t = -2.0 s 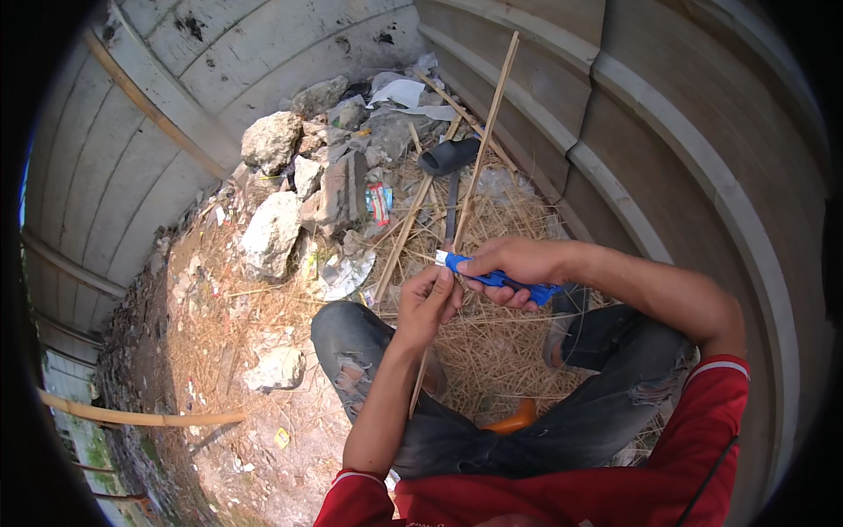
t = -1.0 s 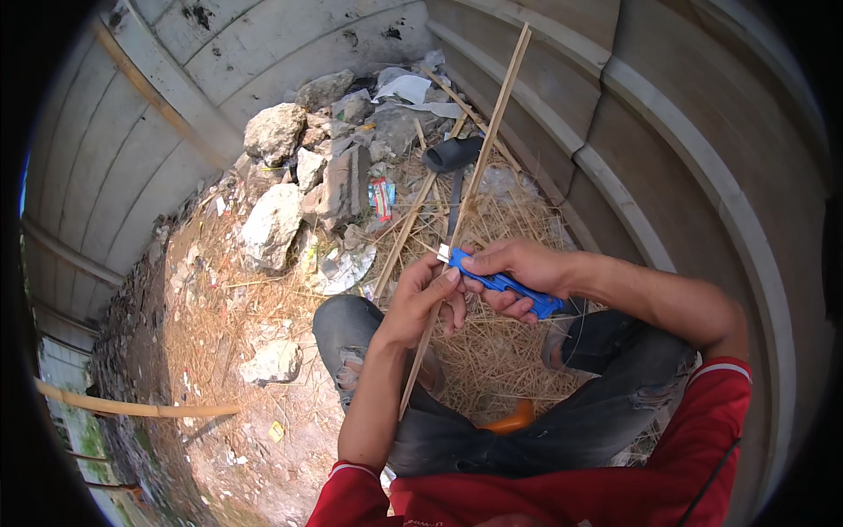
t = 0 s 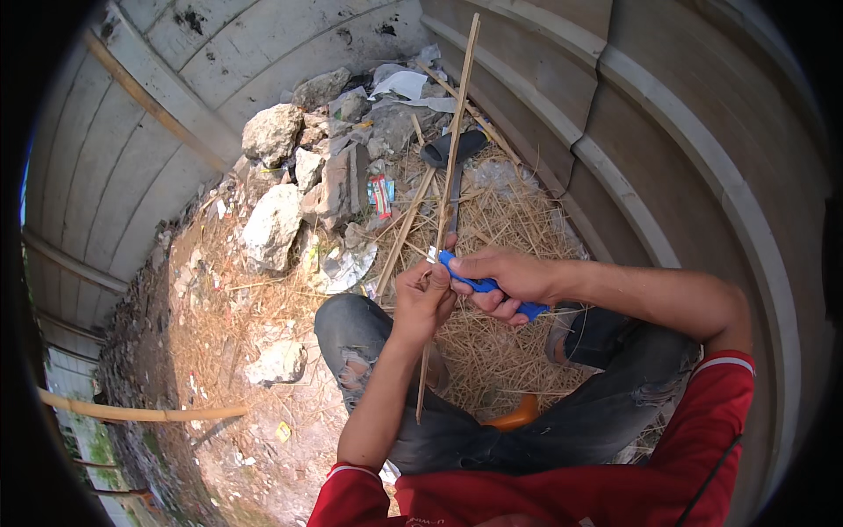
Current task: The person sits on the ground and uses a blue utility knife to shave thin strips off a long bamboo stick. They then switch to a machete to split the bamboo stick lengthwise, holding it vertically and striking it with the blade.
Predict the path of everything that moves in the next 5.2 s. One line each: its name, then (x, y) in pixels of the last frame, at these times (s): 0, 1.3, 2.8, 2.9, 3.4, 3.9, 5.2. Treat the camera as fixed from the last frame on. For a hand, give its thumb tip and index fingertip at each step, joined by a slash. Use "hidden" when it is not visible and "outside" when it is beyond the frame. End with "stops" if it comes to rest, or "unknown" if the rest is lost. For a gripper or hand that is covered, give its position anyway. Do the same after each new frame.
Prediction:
blue utility knife: (487, 286) (499, 276) (477, 254) (471, 263) (464, 268) (464, 239) (490, 249)
left hand: (441, 266)/(455, 244) (439, 266)/(453, 278) (436, 256)/(452, 253) (432, 262)/(448, 247) (438, 263)/(444, 241) (441, 257)/(450, 262) (456, 274)/(461, 294)
right hand: (455, 259)/(473, 293) (460, 264)/(479, 286) (461, 260)/(473, 261) (463, 271)/(480, 267) (456, 280)/(468, 274) (461, 252)/(474, 233) (471, 272)/(481, 252)

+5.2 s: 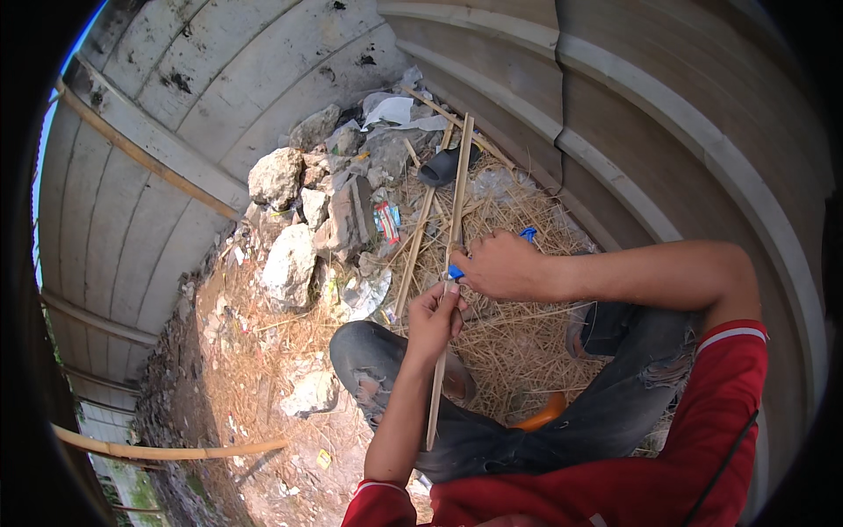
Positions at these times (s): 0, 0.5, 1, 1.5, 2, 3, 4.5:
long bamboo strip: (449, 274) (460, 301) (466, 303) (466, 304) (466, 305) (465, 278) (447, 267)
blue utility knife: (485, 257) (509, 265) (522, 256) hidden hidden (479, 243) (465, 246)
left hand: (455, 286)/(464, 304) (461, 309)/(469, 317) (465, 308)/(470, 319) (466, 305)/(472, 315) (465, 311)/(476, 312) (467, 294)/(476, 305) (435, 274)/(461, 271)
right hand: (469, 282)/(477, 261) (467, 299)/(477, 285) (470, 298)/(487, 289) (470, 298)/(491, 291) (471, 297)/(487, 300) (461, 261)/(459, 240) (453, 259)/(471, 244)

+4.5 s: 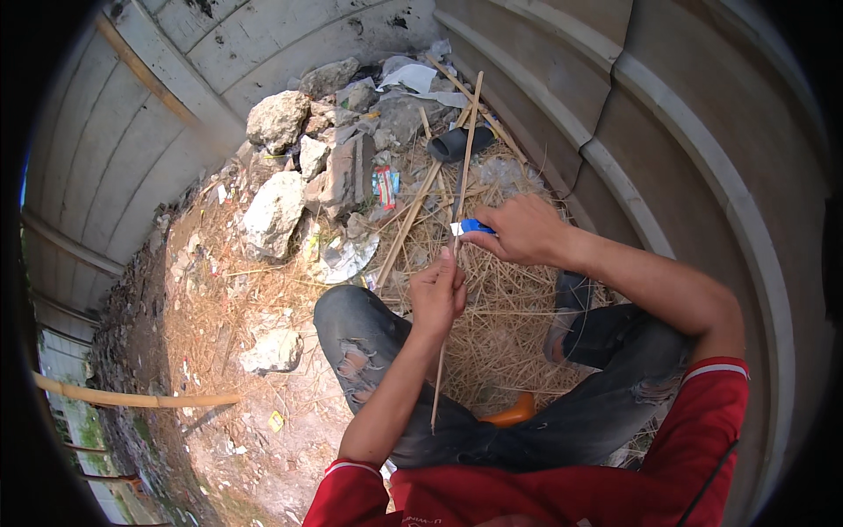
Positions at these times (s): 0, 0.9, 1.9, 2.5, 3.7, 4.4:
long bamboo strip: (457, 245) (476, 255) (510, 164) (471, 240) (490, 248) (472, 258)
blue utility knife: (482, 228) (501, 214) (552, 144) (506, 237) (514, 194) (508, 226)
left hand: (445, 251)/(469, 253) (475, 269)/(487, 260) (471, 282)/(458, 253) (427, 261)/(404, 221) (496, 267)/(502, 247) (474, 258)/(480, 277)
right hand: (468, 239)/(487, 227) (468, 230)/(483, 226) (517, 140)/(516, 151) (491, 263)/(501, 243) (488, 206)/(512, 212) (497, 234)/(506, 230)

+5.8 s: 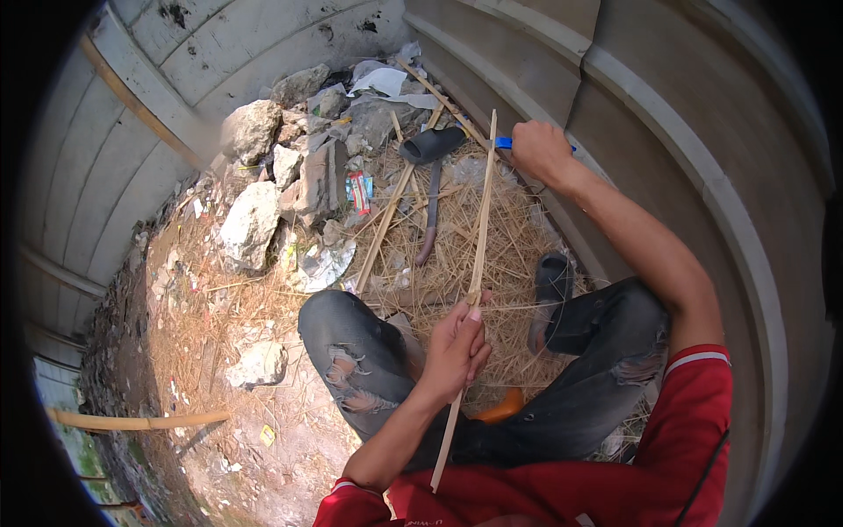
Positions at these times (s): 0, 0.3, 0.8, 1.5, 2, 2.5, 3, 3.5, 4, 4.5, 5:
long bamboo strip: (474, 295) (484, 355) (442, 268) (482, 354) (430, 252) (461, 275) (451, 269) (460, 349) (428, 247) (442, 262) (433, 346)
blue utility knife: (524, 145) (573, 121) (467, 249) (580, 118) (457, 233) (499, 166) (471, 163) (563, 114) (456, 234) (489, 158) (562, 123)
left hand: (478, 307)/(492, 292) (481, 373)/(497, 349) (434, 271)/(444, 254) (480, 367)/(489, 334) (421, 266)/(431, 237) (453, 288)/(467, 258) (448, 285)/(458, 254) (462, 364)/(464, 327) (438, 263)/(421, 232) (451, 282)/(438, 247) (441, 363)/(429, 321)
right hand: (523, 149)/(526, 147) (575, 131)/(578, 129) (479, 253)/(486, 246) (583, 128)/(587, 129) (470, 234)/(478, 228) (499, 174)/(506, 171) (483, 169)/(485, 164) (562, 125)/(567, 129) (464, 237)/(475, 231) (484, 160)/(489, 158) (563, 131)/(569, 132)

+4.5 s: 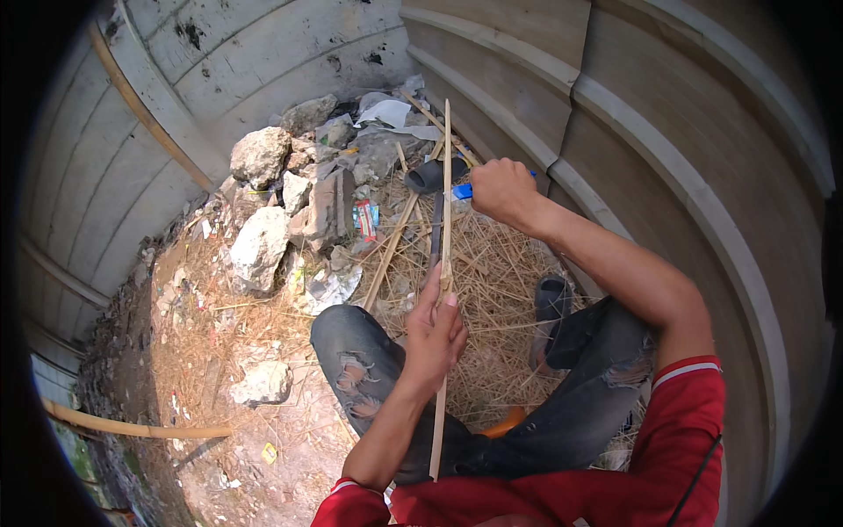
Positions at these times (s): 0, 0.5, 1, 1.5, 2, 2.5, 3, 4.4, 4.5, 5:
long bamboo strip: (447, 279) (438, 357) (439, 285) (481, 379) (436, 282) (473, 328) (440, 311) (501, 355) (480, 362) (446, 289)
blue utility knife: (487, 186) (555, 151) (466, 253) (563, 130) (475, 243) (531, 161) (519, 167) (561, 112) (579, 111) (509, 168)
left hand: (454, 297)/(442, 267) (446, 372)/(434, 335) (450, 304)/(426, 270) (481, 389)/(472, 348) (430, 294)/(439, 267) (469, 340)/(476, 312) (450, 325)/(434, 293) (502, 375)/(503, 334) (484, 381)/(477, 338) (462, 310)/(440, 270)
right hand: (483, 188)/(487, 186) (555, 158)/(561, 160) (475, 256)/(483, 249) (558, 137)/(561, 141) (479, 248)/(489, 243) (528, 165)/(532, 165) (522, 177)/(527, 177) (558, 131)/(562, 133) (576, 125)/(581, 128) (468, 178)/(481, 189)

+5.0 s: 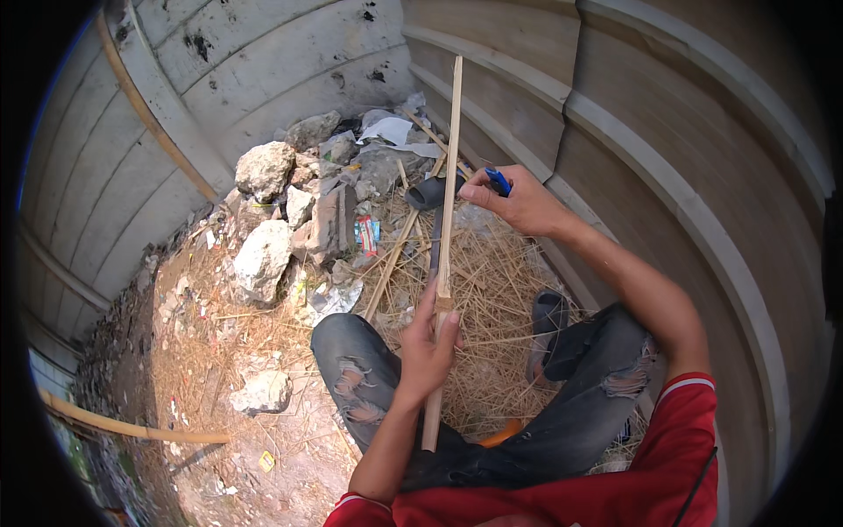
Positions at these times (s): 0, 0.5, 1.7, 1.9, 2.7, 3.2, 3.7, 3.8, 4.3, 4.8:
long bamboo strip: (443, 298) (456, 273) (490, 329) (492, 331) (448, 294) (452, 302) (481, 303) (484, 298) (453, 302) (454, 297)
blue utility knife: (502, 184) (495, 209) (541, 153) (571, 168) (468, 272) (468, 280) (512, 197) (515, 186) (489, 210) (472, 245)
left hand: (457, 317)/(438, 280) (461, 283)/(465, 262) (493, 346)/(497, 316) (493, 344)/(493, 313) (459, 304)/(450, 277) (461, 311)/(452, 281) (487, 319)/(485, 282) (492, 315)/(488, 276) (451, 311)/(458, 288) (450, 306)/(452, 286)
right hand: (464, 193)/(476, 204) (463, 235)/(461, 224) (543, 162)/(549, 163) (563, 173)/(574, 177) (454, 276)/(472, 267) (455, 292)/(479, 287) (494, 203)/(510, 200) (498, 190)/(514, 188) (478, 217)/(500, 221) (459, 256)/(482, 252)

